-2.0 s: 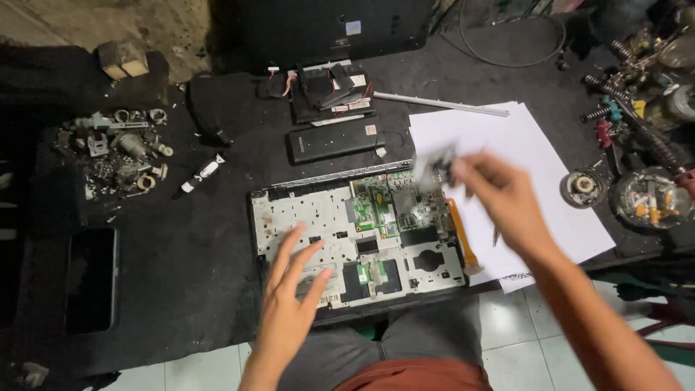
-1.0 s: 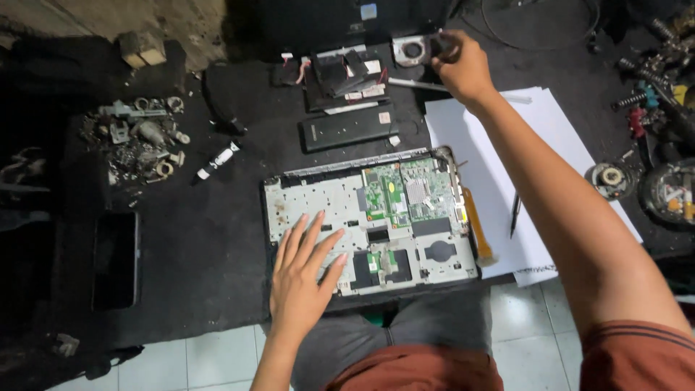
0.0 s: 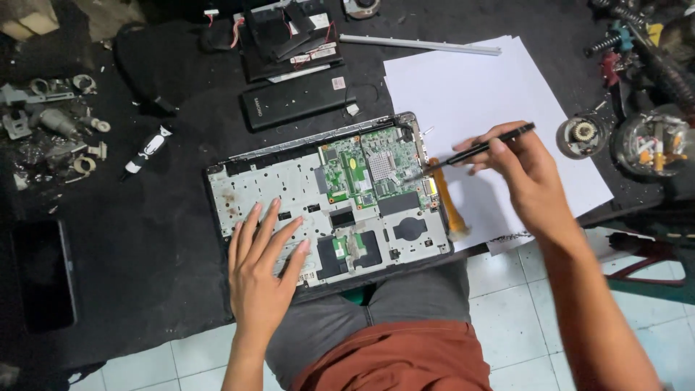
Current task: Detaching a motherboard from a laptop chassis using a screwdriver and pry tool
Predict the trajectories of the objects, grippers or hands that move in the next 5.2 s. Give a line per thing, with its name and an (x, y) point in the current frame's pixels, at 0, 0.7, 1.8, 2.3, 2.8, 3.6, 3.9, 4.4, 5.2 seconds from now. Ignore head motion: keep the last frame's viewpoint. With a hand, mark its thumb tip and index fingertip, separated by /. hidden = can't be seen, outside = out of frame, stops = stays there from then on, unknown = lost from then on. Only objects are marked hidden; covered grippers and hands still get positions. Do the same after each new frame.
black precision screwdriver: (474, 151) (425, 152) (406, 179) (412, 179) (409, 176) (412, 173) (414, 171) (426, 176) (452, 206)
right hand: (493, 143)/(485, 144) (435, 162)/(464, 136) (406, 190)/(433, 166) (411, 188)/(447, 161) (411, 186)/(439, 154) (415, 185)/(443, 152) (413, 182)/(447, 146) (421, 185)/(466, 152) (431, 208)/(514, 178)

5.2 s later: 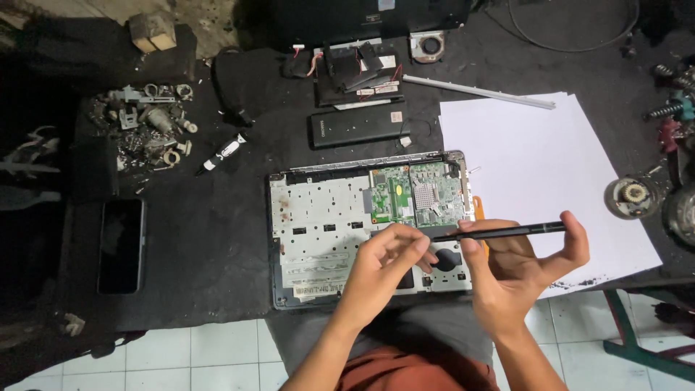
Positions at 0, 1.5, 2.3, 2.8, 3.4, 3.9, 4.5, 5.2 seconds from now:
black precision screwdriver: (497, 232) (445, 150) (430, 165) (430, 167) (436, 163) (437, 161) (457, 151) (475, 152)
left hand: (426, 244)/(430, 246) (425, 248)/(420, 209) (422, 245)/(419, 207) (422, 244)/(420, 206) (422, 243)/(419, 206) (423, 243)/(419, 206) (424, 241)/(415, 200) (400, 175)/(399, 171)
right hand: (470, 237)/(554, 220) (426, 166)/(469, 124) (416, 176)/(449, 137) (418, 175)/(447, 141) (420, 175)/(455, 142) (426, 172)/(459, 141) (438, 164)/(491, 127) (451, 163)/(520, 125)

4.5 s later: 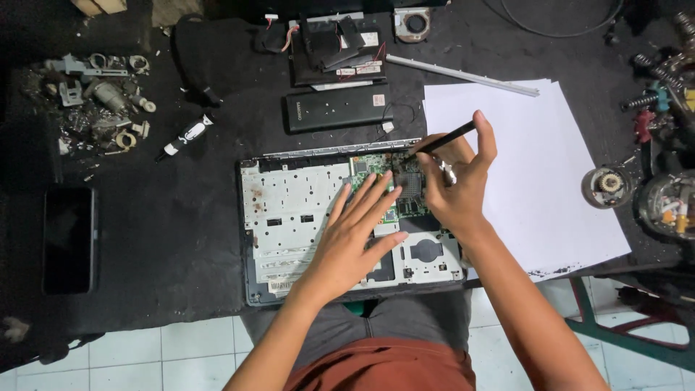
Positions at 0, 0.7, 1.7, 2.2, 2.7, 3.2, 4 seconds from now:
black precision screwdriver: (445, 139) (462, 141) (466, 130) (512, 167) (494, 190) stops
small gray metal heatsink: (409, 186) (409, 186) (409, 186) (401, 189) (390, 249) stops
orange-handled brush: hidden hidden (498, 247) (498, 247) (482, 225) (424, 289) (437, 287)
left hand: (409, 235)/(400, 191) (385, 164)/(383, 160) (412, 208)/(405, 168) (408, 205)/(403, 185) (387, 255)/(391, 234) (387, 272)/(387, 232) (389, 275)/(386, 238)
right hand: (424, 153)/(483, 115) (438, 153)/(513, 113) (455, 135)/(527, 98) (513, 179)/(537, 135) (458, 245)/(483, 251) (424, 265)/(422, 259) (414, 253)/(418, 260)

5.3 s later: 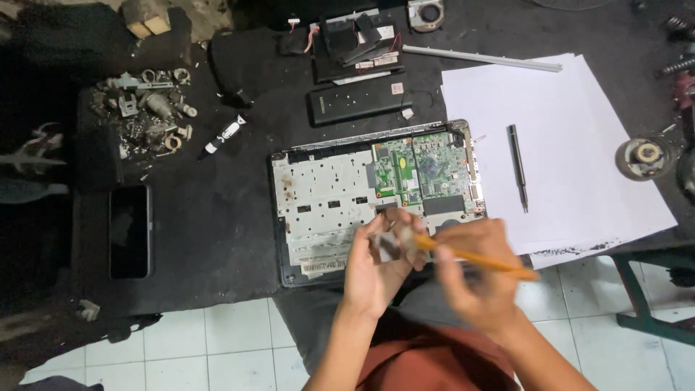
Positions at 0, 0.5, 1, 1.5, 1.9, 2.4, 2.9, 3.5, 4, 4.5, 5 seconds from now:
small gray metal heatsink: (389, 241) (389, 251) (381, 247) (380, 248) (374, 244) (402, 232) (402, 228) (402, 230) (402, 225) (409, 227) (417, 231)
orange-handled brush: (469, 255) (413, 286) (403, 287) (384, 277) (383, 272) (418, 261) (433, 228) (419, 243) (422, 234) (443, 225) (458, 229)
left hand: (380, 218)/(404, 223) (364, 205)/(428, 188) (357, 202)/(416, 185) (362, 205)/(425, 191) (343, 203)/(405, 185) (367, 223)/(416, 204) (396, 236)/(407, 204) (396, 237)/(410, 208) (394, 237)/(408, 220) (403, 236)/(413, 202) (411, 239)/(423, 212)
right hand: (439, 249)/(438, 250) (398, 263)/(410, 267) (396, 266)/(403, 267) (389, 259)/(394, 262) (389, 264)/(392, 265) (432, 251)/(435, 257) (437, 233)/(434, 231) (424, 235)/(422, 233) (431, 233)/(425, 230) (446, 226)/(441, 223) (453, 227)/(449, 230)

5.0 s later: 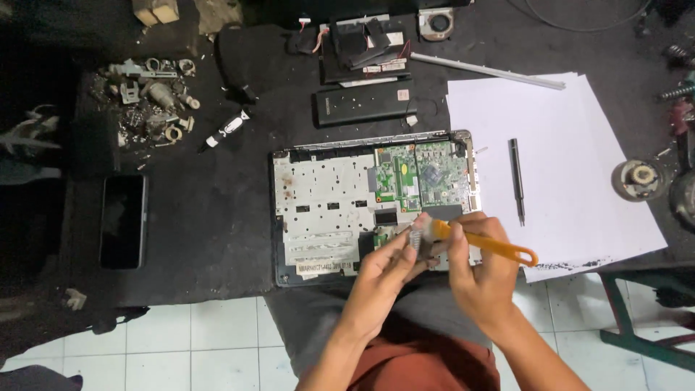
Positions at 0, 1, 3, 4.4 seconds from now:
small gray metal heatsink: (418, 239) (364, 148) (362, 52) (362, 52)
orange-handled brush: (478, 241) (615, 187) (583, 189) (366, 216)
left hand: (412, 247)/(425, 221) (349, 135)/(360, 140) (593, 382)/(592, 378) (330, 227)/(330, 194)
right hand: (454, 237)/(450, 239) (590, 176)/(583, 190) (567, 175)/(559, 193) (359, 217)/(370, 222)

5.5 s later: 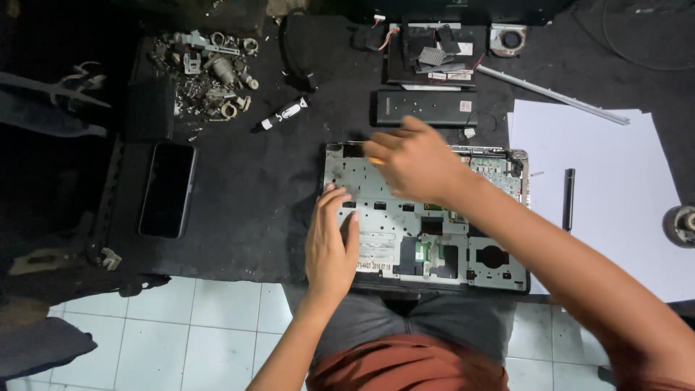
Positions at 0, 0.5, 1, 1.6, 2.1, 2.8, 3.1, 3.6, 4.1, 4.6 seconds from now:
orange-handled brush: (376, 161) (319, 169) (332, 281) (523, 282) (516, 234) (413, 203) (356, 137) (464, 160) (464, 127) (377, 120)
left hand: (355, 214)/(350, 197) (297, 221)/(296, 216) (319, 215)/(324, 189) (363, 267)/(368, 193) (366, 266)/(370, 194) (366, 265)/(368, 203) (364, 268)/(364, 199) stops
right hand: (376, 162)/(370, 157) (325, 177)/(322, 176) (345, 271)/(340, 269) (514, 275)/(511, 277) (511, 250)/(495, 245) (426, 200)/(416, 198) (370, 148)/(368, 145) (456, 161)/(461, 167) (448, 142)/(455, 145) (366, 133)/(373, 138)

